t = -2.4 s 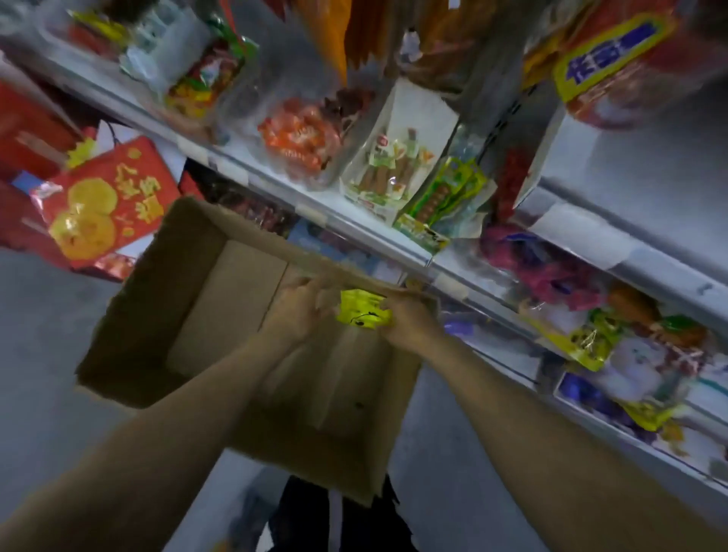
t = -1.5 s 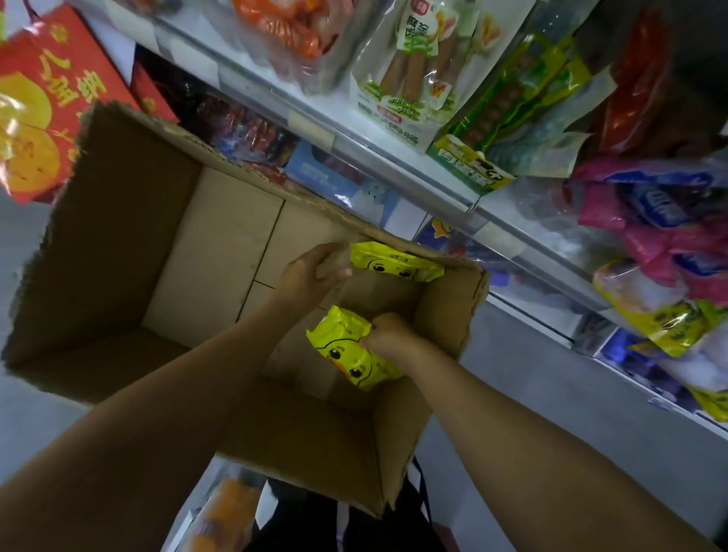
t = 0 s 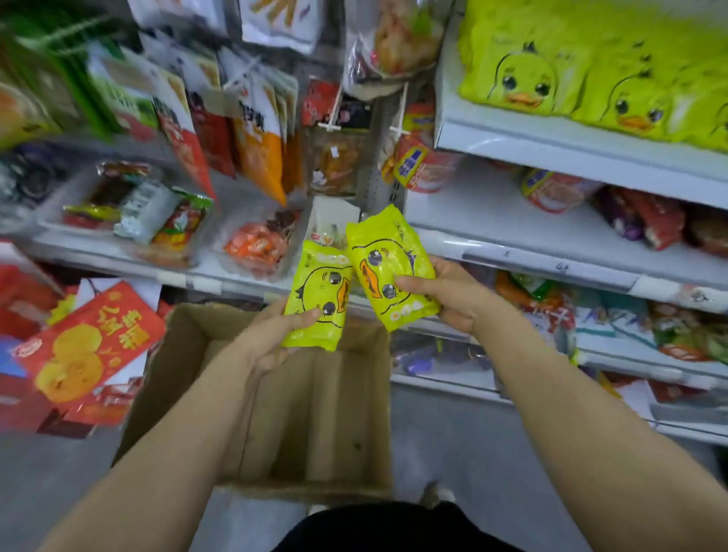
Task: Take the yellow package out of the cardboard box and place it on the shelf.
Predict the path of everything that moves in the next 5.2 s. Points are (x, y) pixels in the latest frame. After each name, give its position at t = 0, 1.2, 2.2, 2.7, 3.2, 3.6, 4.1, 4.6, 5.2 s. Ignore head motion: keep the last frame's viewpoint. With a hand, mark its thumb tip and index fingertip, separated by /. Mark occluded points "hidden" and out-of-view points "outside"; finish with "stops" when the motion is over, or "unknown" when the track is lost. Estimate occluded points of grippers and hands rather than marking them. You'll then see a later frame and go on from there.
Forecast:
yellow duck wipes pack: (320, 296) outside outside outside outside outside outside stops
yellow duck wipes pack: (391, 267) outside outside outside outside stops
left hand: (319, 317)/(322, 301) outside/(717, 147) outside outside outside outside outside (722, 13)/outside (512, 118)/(528, 81)
right hand: (397, 290)/(391, 271) outside outside outside outside outside outside outside (570, 107)/(568, 76)

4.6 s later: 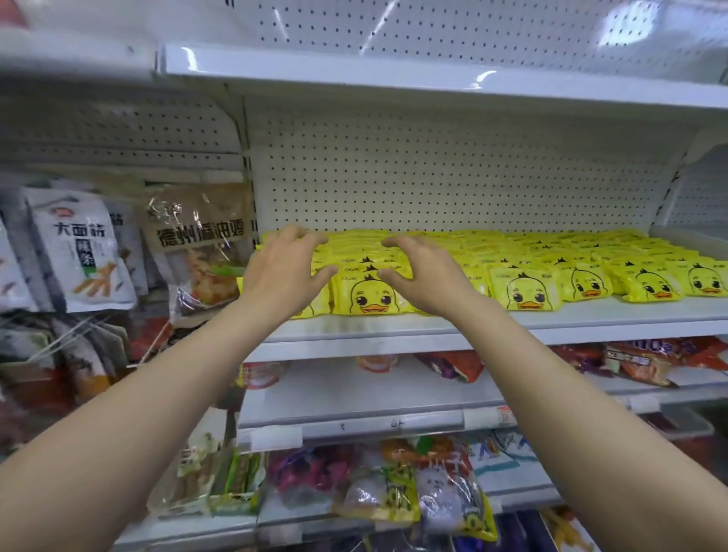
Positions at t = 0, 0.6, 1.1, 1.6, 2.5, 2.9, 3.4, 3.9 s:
left hand: (335, 265)/(324, 237) (270, 331)/(277, 303) (277, 322)/(277, 286) (282, 317)/(282, 277) (295, 289)/(256, 246) (274, 246)/(261, 241) (274, 232)/(264, 235) (282, 231)/(269, 232)
right hand: (379, 270)/(385, 241) (306, 316)/(302, 296) (297, 313)/(298, 286) (302, 314)/(301, 288) (295, 295)/(302, 254) (284, 282)/(291, 247) (281, 255)/(285, 239) (282, 251)/(287, 239)

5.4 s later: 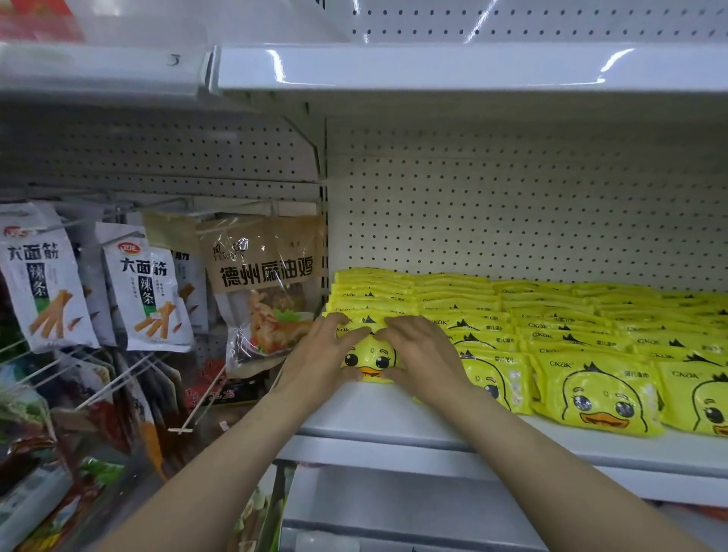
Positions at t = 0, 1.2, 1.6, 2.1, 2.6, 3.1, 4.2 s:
yellow duck wipes pack: (596, 394) (596, 394) (596, 394) (596, 394) (596, 394) (596, 394) (584, 376)
yellow duck wipes pack: (489, 381) (478, 377) (477, 366) (475, 361) (469, 359) (461, 355) (450, 359)
left hand: (359, 381)/(366, 331) (460, 414)/(469, 365) (463, 394)/(467, 349) (466, 387)/(465, 344) (453, 383)/(454, 337) (390, 378)/(389, 332) (587, 413)/(581, 351)
right hand: (387, 395)/(383, 348) (497, 418)/(495, 378) (490, 393)/(492, 359) (484, 387)/(484, 350) (478, 382)/(478, 342) (452, 385)/(455, 347) (614, 418)/(604, 362)

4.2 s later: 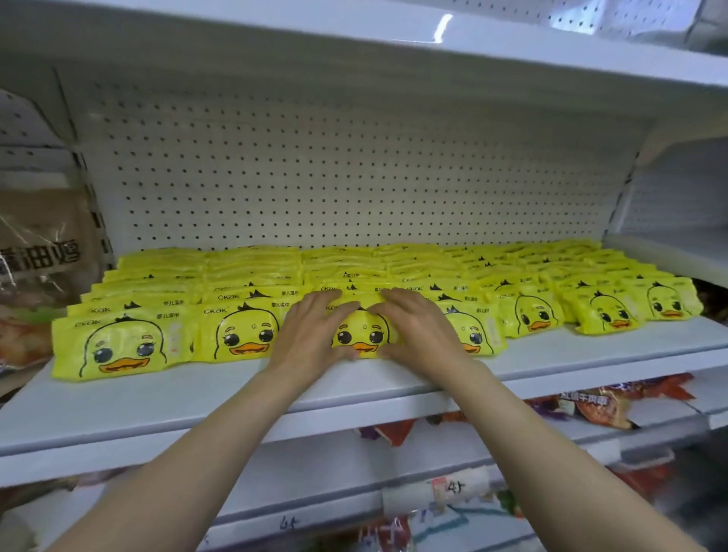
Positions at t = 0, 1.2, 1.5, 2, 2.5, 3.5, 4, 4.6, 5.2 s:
yellow duck wipes pack: (466, 330) (466, 330) (466, 330) (466, 330) (466, 330) (466, 330) (451, 330) (437, 309) (440, 310)
yellow duck wipes pack: (362, 327) (354, 312) (354, 315) (355, 313) (350, 316) stops
left hand: (357, 359)/(354, 305) (354, 342)/(345, 293) (356, 345)/(346, 295) (361, 339)/(349, 297) (338, 348)/(338, 296) (333, 338)/(320, 287) (449, 351)/(446, 304) (434, 336)/(430, 283) (437, 333)/(433, 296)
right hand: (379, 359)/(373, 312) (371, 328)/(364, 291) (371, 329)/(365, 294) (368, 326)/(363, 289) (356, 332)/(359, 292) (352, 332)/(358, 297) (470, 353)/(459, 316) (454, 331)/(444, 293) (450, 323)/(446, 297)

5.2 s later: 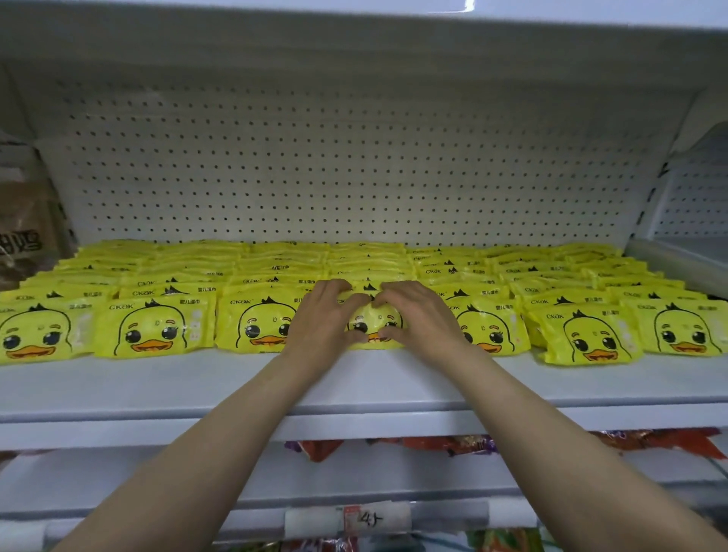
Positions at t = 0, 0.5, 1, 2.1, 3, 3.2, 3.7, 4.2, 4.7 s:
yellow duck wipes pack: (374, 320) (375, 318) (377, 320) (369, 323) (369, 323) (369, 323) (382, 323) (396, 327) (365, 312)
yellow duck wipes pack: (486, 328) (486, 328) (486, 328) (469, 312) (462, 309) (459, 304) (469, 298) (482, 302) (478, 312)
left hand: (362, 346)/(363, 304) (363, 338)/(369, 297) (367, 340)/(368, 299) (455, 346)/(455, 298) (439, 350)/(445, 299) (441, 341)/(446, 294) (394, 318)/(379, 279) (390, 350)/(381, 299) (461, 329)/(462, 278)
right hand: (380, 336)/(378, 307) (380, 336)/(379, 305) (383, 341)/(379, 307) (480, 336)/(473, 300) (474, 330)/(472, 295) (471, 333)/(471, 293) (423, 316)/(422, 279) (410, 339)/(412, 292) (484, 326)/(488, 285)

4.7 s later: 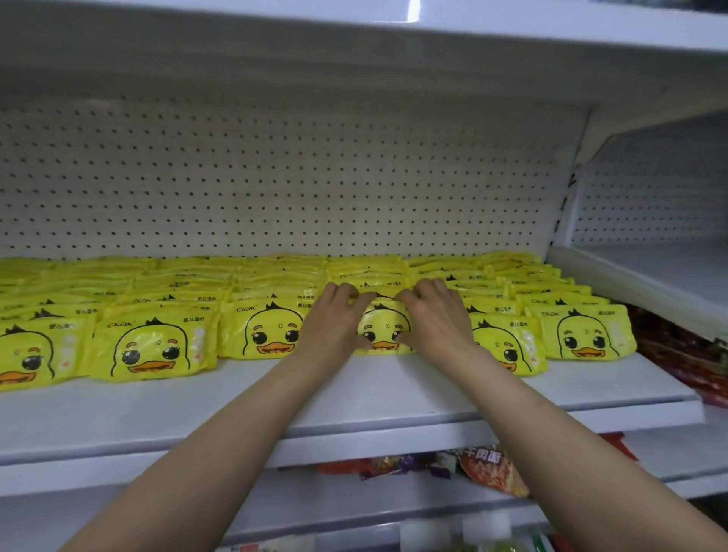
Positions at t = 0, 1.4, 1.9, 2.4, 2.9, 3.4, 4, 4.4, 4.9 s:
yellow duck wipes pack: (504, 345) (504, 345) (483, 346) (470, 325) (465, 322) (465, 316) (474, 315) stops
left hand: (369, 344)/(371, 290) (401, 357)/(393, 305) (475, 376)/(473, 330) (458, 358)/(460, 310) (453, 354)/(452, 306) (425, 346)/(423, 299) (359, 362)/(373, 309) (354, 356)/(368, 306) (411, 323)/(393, 289)
right hand: (394, 339)/(398, 296) (416, 332)/(416, 296) (506, 371)/(492, 334) (491, 351)/(481, 320) (472, 344)/(468, 310) (465, 330)/(462, 298) (390, 350)/(383, 313) (378, 351)/(383, 313) (429, 321)/(426, 287)

